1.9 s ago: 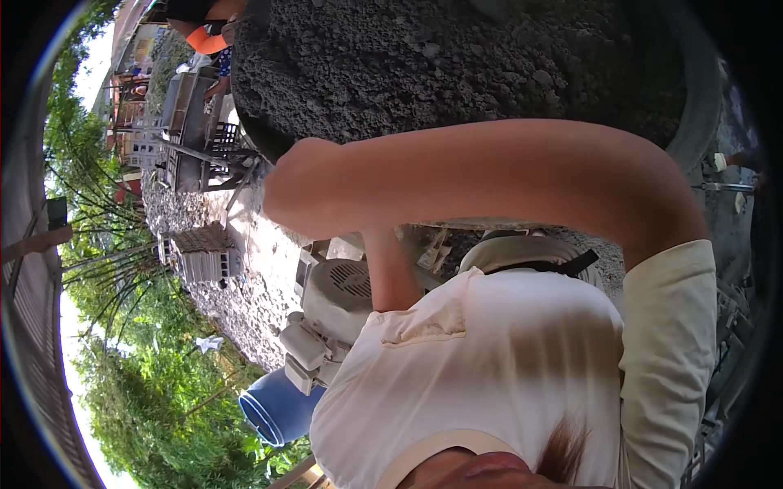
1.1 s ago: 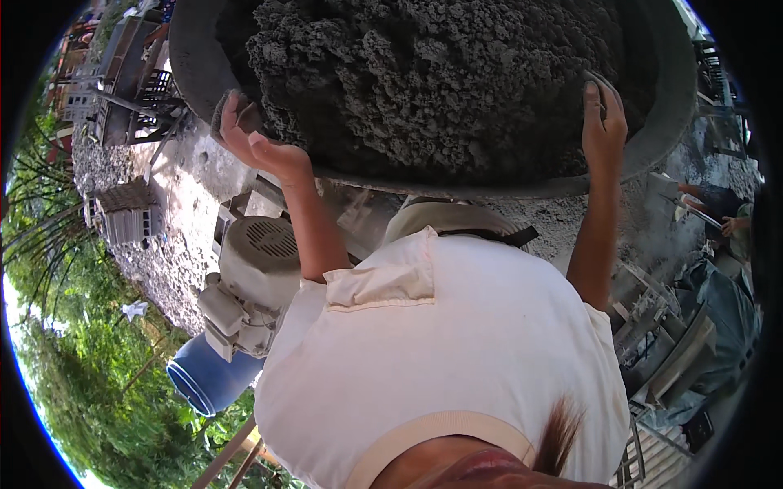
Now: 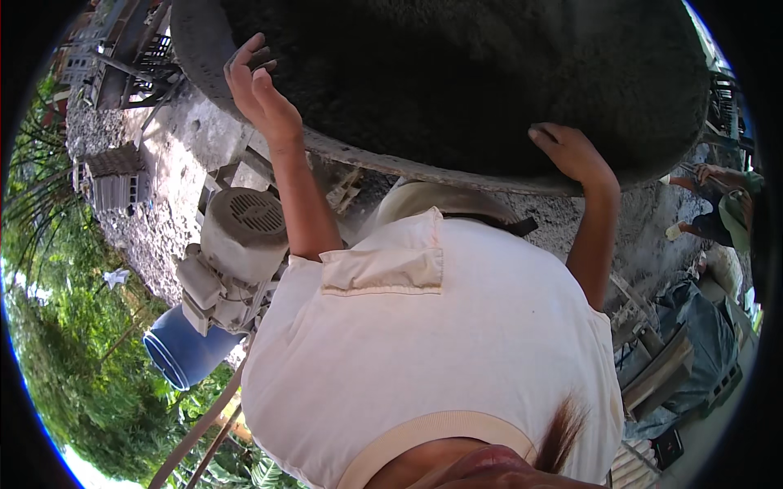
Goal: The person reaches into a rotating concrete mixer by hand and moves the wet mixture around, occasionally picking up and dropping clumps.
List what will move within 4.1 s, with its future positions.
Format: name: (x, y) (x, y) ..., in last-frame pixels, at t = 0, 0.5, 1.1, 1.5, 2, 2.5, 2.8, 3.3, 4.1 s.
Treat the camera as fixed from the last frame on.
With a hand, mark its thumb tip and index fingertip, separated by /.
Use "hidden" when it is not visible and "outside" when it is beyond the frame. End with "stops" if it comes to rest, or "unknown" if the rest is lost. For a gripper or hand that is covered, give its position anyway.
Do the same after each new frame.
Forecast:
large gray concrete clump: hidden hidden hidden hidden hidden hidden hidden (569, 116) (611, 151)
left hand: (253, 70)/(259, 40) (339, 80)/(344, 59) (341, 87)/(346, 68) (341, 89)/(347, 70) (338, 100)/(343, 85) (349, 100)/(355, 82) (347, 98)/(353, 81) (361, 98)/(366, 86) (504, 154)/(496, 138)
right hand: (537, 125)/(541, 123) (541, 128)/(549, 124) (540, 129)/(549, 126) (539, 134)/(546, 123) (607, 81)/(608, 80) (600, 85)/(602, 80) (552, 88)/(564, 74) (556, 107)/(561, 95) (595, 133)/(585, 99)

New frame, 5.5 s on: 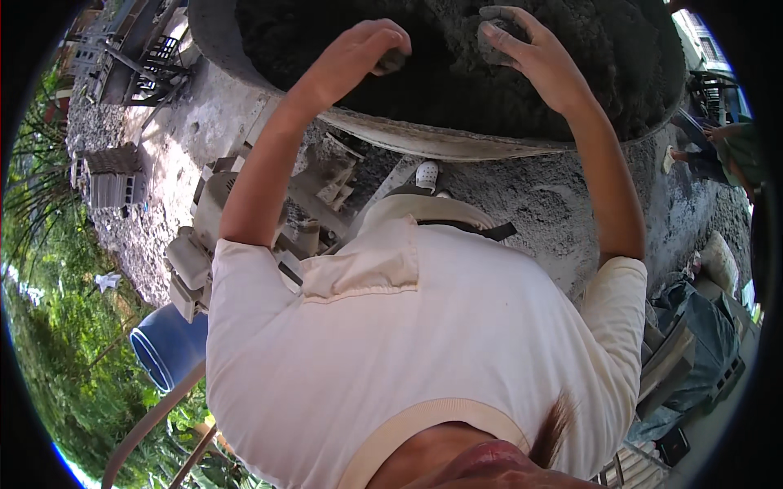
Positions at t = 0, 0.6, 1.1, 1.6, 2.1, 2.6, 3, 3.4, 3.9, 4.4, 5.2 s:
large gray concrete clump: (499, 40) (501, 102) (516, 66) (672, 121) hidden hidden hidden hidden hidden hidden hidden
small dark concrete clump: (389, 60) (431, 72) (487, 48) hidden hidden hidden hidden hidden hidden hidden hidden
left hand: (382, 38)/(397, 52) (440, 58)/(448, 82) (510, 89)/(513, 79) (397, 61)/(395, 54) (399, 65)/(389, 59) (402, 91)/(400, 74) (401, 99)/(405, 87) (400, 99)/(407, 89) (389, 78)/(391, 53) (377, 6)/outside outside
right hand: (480, 50)/(481, 31) (488, 104)/(484, 81) (502, 58)/(482, 55) (683, 123)/(677, 111) outside (536, 96)/(541, 92) (539, 102)/(546, 101) (542, 102)/(549, 103) (540, 100)/(547, 102) (540, 96)/(546, 96) (567, 59)/(578, 44)

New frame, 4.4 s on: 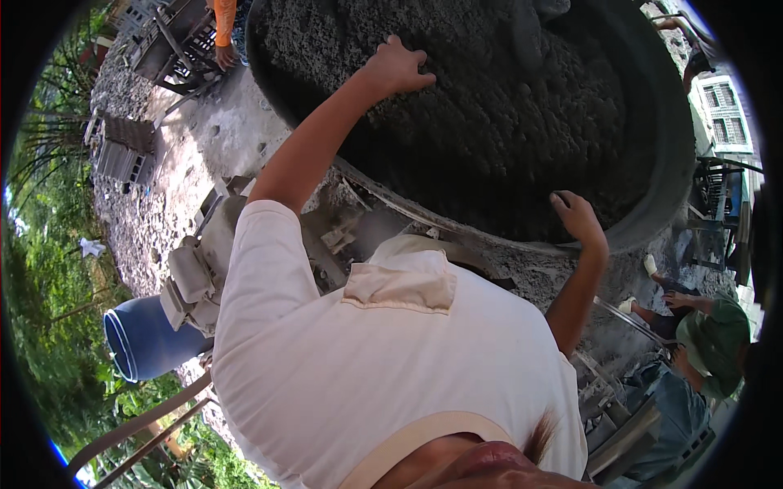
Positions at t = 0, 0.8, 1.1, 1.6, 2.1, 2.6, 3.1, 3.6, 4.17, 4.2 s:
rough gray concrete clump: hidden (433, 87) (413, 98) (407, 143) (403, 141) (397, 140) (398, 140) (406, 152) (413, 119) (418, 116)
left hand: (426, 77)/(417, 55) (383, 47)/(429, 58) (394, 74)/(419, 86) (414, 155)/(406, 161) (410, 156)/(400, 160) (407, 154)/(395, 159) (405, 156)/(400, 158) (410, 160)/(403, 160) (428, 145)/(421, 142) (428, 143)/(421, 140)
right hand: (553, 194)/(557, 192) (586, 167)/(598, 150) (601, 169)/(625, 159) (591, 182)/(621, 180) (552, 208)/(557, 203) (548, 205)/(556, 205) (554, 199)/(559, 198) (531, 162)/(535, 155) (520, 130)/(517, 116) (519, 133)/(515, 119)

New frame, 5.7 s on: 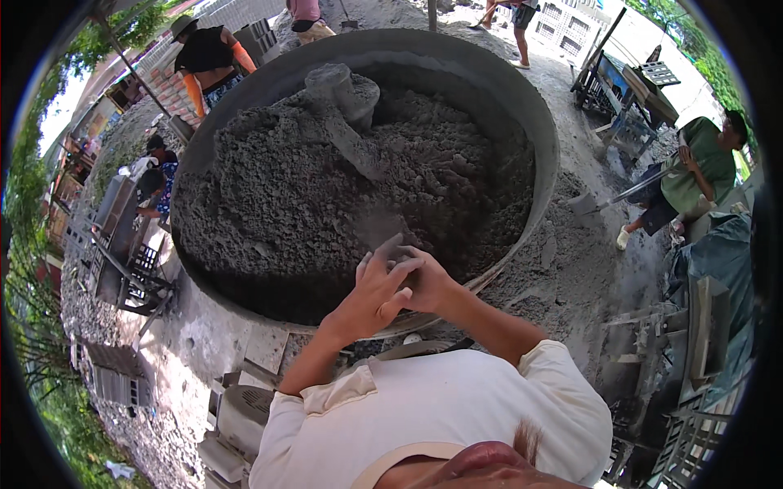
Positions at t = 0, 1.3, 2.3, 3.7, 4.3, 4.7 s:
left hand: (401, 288)/(405, 257) (285, 278)/(268, 275) (281, 215)/(281, 207) (320, 246)/(319, 247) stops
right hand: (400, 247)/(384, 254) (174, 226)/(178, 205) (439, 197)/(439, 197) (439, 229)/(445, 223) stops

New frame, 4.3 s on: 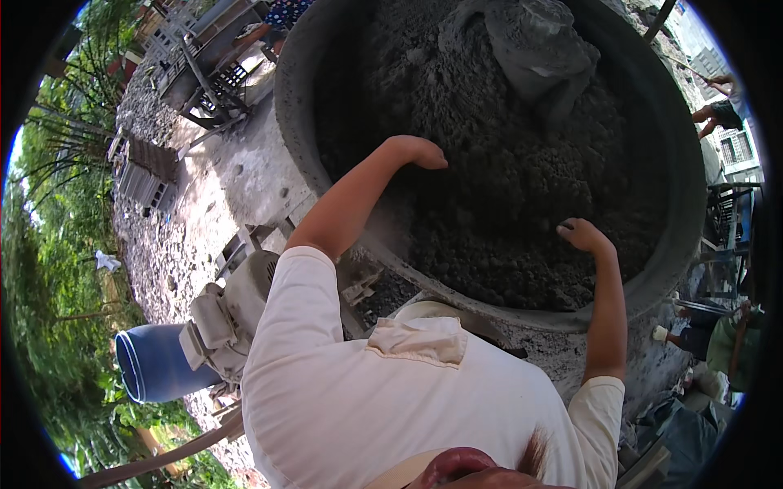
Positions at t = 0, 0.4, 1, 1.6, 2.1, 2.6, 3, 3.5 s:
left hand: (445, 164)/(440, 161) (446, 162)/(438, 159) (452, 115)/(455, 101) (415, 81)/(412, 63) (326, 73)/(332, 55) (370, 75)/(382, 65) (397, 93)/(403, 83) (404, 93)/(408, 89)
right hand: (559, 229)/(565, 226) (561, 226)/(566, 223) (563, 215)/(569, 207) (552, 218)/(561, 187) (578, 183)/(580, 186) (637, 203)/(640, 205) (676, 217)/(676, 212) (662, 204)/(666, 214)

